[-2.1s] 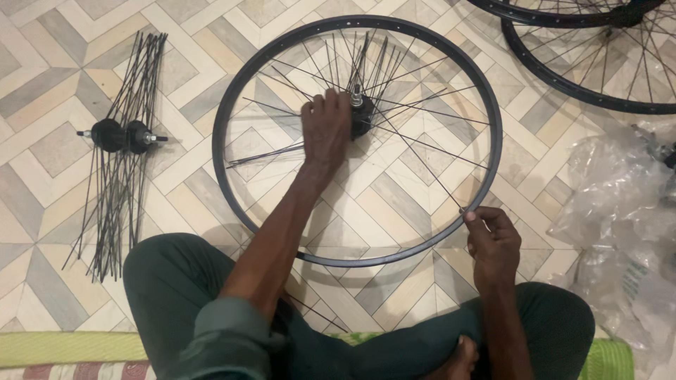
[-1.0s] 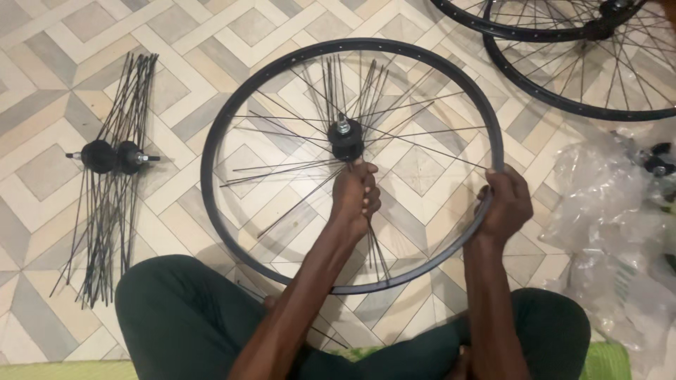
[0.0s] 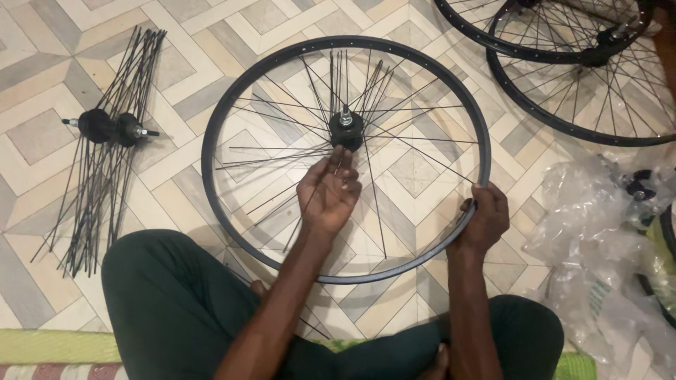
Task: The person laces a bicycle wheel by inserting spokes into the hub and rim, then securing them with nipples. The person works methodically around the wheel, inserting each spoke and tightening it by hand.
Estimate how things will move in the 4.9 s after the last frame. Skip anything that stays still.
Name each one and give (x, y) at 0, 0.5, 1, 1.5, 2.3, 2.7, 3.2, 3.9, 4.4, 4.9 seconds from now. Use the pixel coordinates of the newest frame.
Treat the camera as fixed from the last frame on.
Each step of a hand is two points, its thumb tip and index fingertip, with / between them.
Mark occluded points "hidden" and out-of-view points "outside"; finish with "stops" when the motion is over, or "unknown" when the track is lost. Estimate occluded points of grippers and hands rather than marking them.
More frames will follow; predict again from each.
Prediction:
partly laced black bicycle wheel: (346, 153) (341, 152) (334, 153) (331, 155) (333, 158) (333, 158) (334, 158) (335, 154) stops
left hand: (324, 162)/(336, 154) (408, 185)/(376, 171) (446, 227)/(450, 222) (450, 227)/(461, 218) (462, 220)/(465, 214) (464, 219)/(461, 215) (464, 221)/(460, 217) (475, 222)/(475, 206) (472, 220)/(470, 194) (468, 216)/(474, 190)
right hand: (477, 190)/(482, 184) (476, 189)/(481, 184) (493, 200)/(479, 199) (491, 245)/(491, 237) (487, 245)/(491, 238) (481, 244)/(491, 238) (483, 242)/(493, 234) (477, 240)/(483, 230) (472, 240)/(477, 229) (468, 238)/(472, 228)

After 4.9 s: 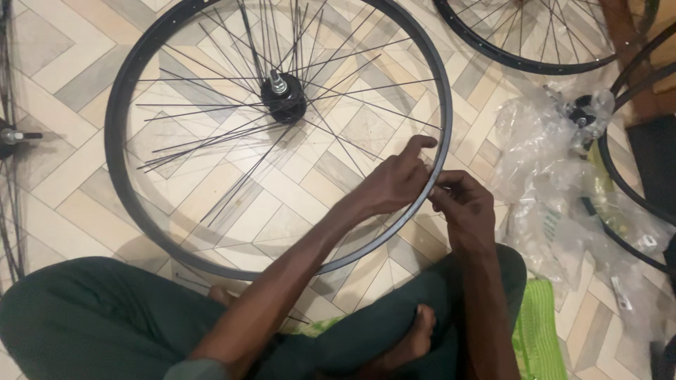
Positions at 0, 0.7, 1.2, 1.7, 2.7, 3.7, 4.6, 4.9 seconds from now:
left hand: (429, 170)/(431, 141) (422, 171)/(424, 142) (382, 173)/(360, 132) (414, 180)/(410, 179) (418, 161)/(414, 168) (417, 162)/(414, 169) (416, 162)/(406, 155) (422, 173)/(425, 145)
right hand: (431, 192)/(434, 181) (428, 192)/(431, 182) (427, 186)/(431, 177) (455, 184)/(451, 173) (445, 190)/(455, 183) (442, 197)/(453, 190) (430, 189)/(434, 180) (424, 187)/(427, 176)

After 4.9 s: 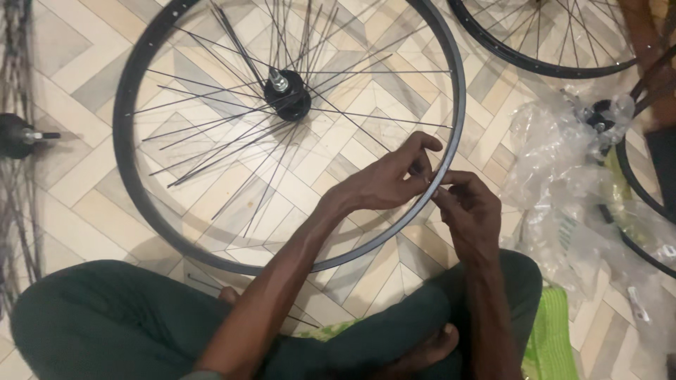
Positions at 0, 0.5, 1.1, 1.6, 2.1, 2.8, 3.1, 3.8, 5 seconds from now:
partly laced black bicycle wheel: (289, 118) (290, 118) (285, 115) (282, 114) (282, 113) (284, 113) (295, 114) (305, 111) (306, 114)
left hand: (434, 177)/(438, 149) (426, 168)/(436, 137) (416, 171)/(428, 136) (415, 181)/(429, 139) (412, 174)/(424, 149) (418, 178)/(426, 142) (417, 169)/(419, 138) (302, 151)/(288, 128) (361, 152)/(334, 145)
right hand: (435, 191)/(438, 180) (432, 190)/(433, 181) (425, 191)/(426, 185) (420, 191)/(422, 186) (417, 197)/(419, 189) (419, 196)/(419, 189) (422, 196)/(423, 189) (423, 189)/(433, 183) (425, 189)/(440, 183)

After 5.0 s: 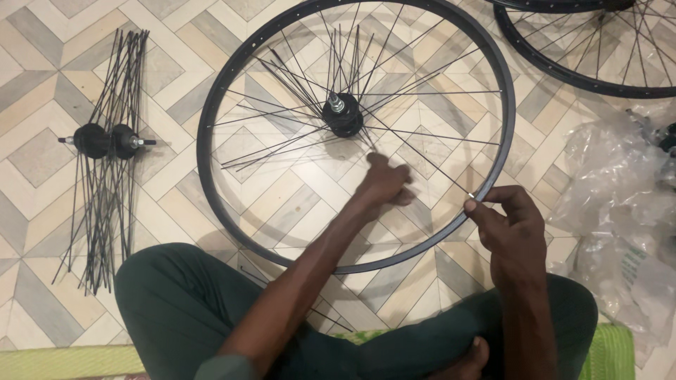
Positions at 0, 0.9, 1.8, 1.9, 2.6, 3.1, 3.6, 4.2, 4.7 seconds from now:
left hand: (405, 168)/(378, 161) (332, 115)/(331, 81) (329, 113)/(334, 93) (321, 117)/(325, 94) (324, 147)/(309, 142) (331, 150)/(322, 136) (357, 153)/(349, 159) (358, 161)/(347, 144) (373, 149)/(366, 138)
right hand: (467, 206)/(483, 201) (466, 211)/(477, 210) (462, 216)/(471, 214) (470, 210)/(484, 202) (456, 205)/(450, 206) (448, 209)/(445, 208) (447, 212)/(447, 205) (471, 228)/(464, 217) (481, 233)/(479, 229)

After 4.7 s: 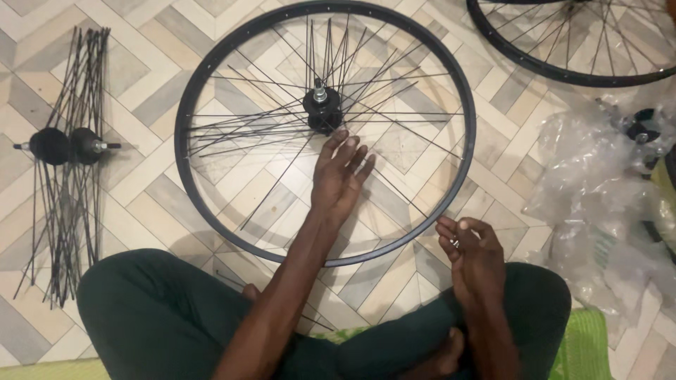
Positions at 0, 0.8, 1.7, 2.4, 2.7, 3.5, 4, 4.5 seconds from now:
left hand: (353, 145)/(346, 135) (388, 169)/(360, 144) (450, 191)/(457, 186) (450, 197)/(458, 186) (451, 203)/(457, 185) (449, 183)/(454, 153) (451, 179)/(449, 158) (446, 179)/(450, 149)
right hand: (462, 225)/(460, 221) (459, 215)/(456, 211) (476, 224)/(476, 217) (469, 218)/(478, 211) (468, 214)/(476, 206) (475, 213)/(468, 209) (453, 224)/(444, 219) (454, 221)/(444, 214)

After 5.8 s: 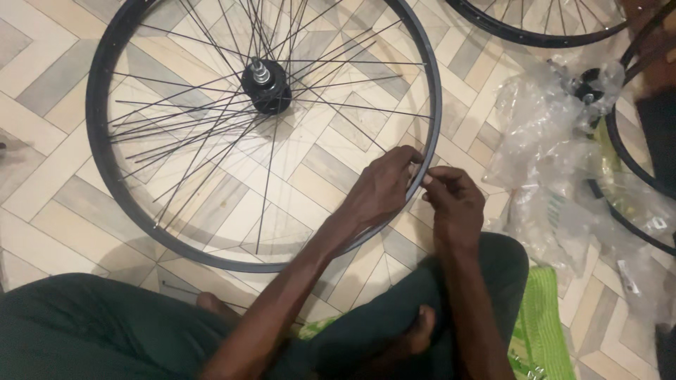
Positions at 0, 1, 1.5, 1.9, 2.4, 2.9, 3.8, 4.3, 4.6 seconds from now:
partly laced black bicycle wheel: (264, 112) (264, 109) (266, 109) (272, 108) (279, 108) (273, 109) (279, 112) (285, 113) (285, 113)
left hand: (412, 168)/(419, 157) (408, 158)/(406, 148) (410, 158)/(406, 146) (413, 164)/(422, 136) (410, 158)/(424, 129) (397, 157)/(385, 155) (420, 169)/(429, 142) (425, 166)/(430, 125) (426, 174)/(429, 131)
right hand: (428, 180)/(429, 174) (422, 183)/(431, 174) (422, 180)/(424, 170) (423, 179)/(424, 167) (421, 185)/(424, 173) (412, 186)/(414, 176) (421, 186)/(427, 179) stops

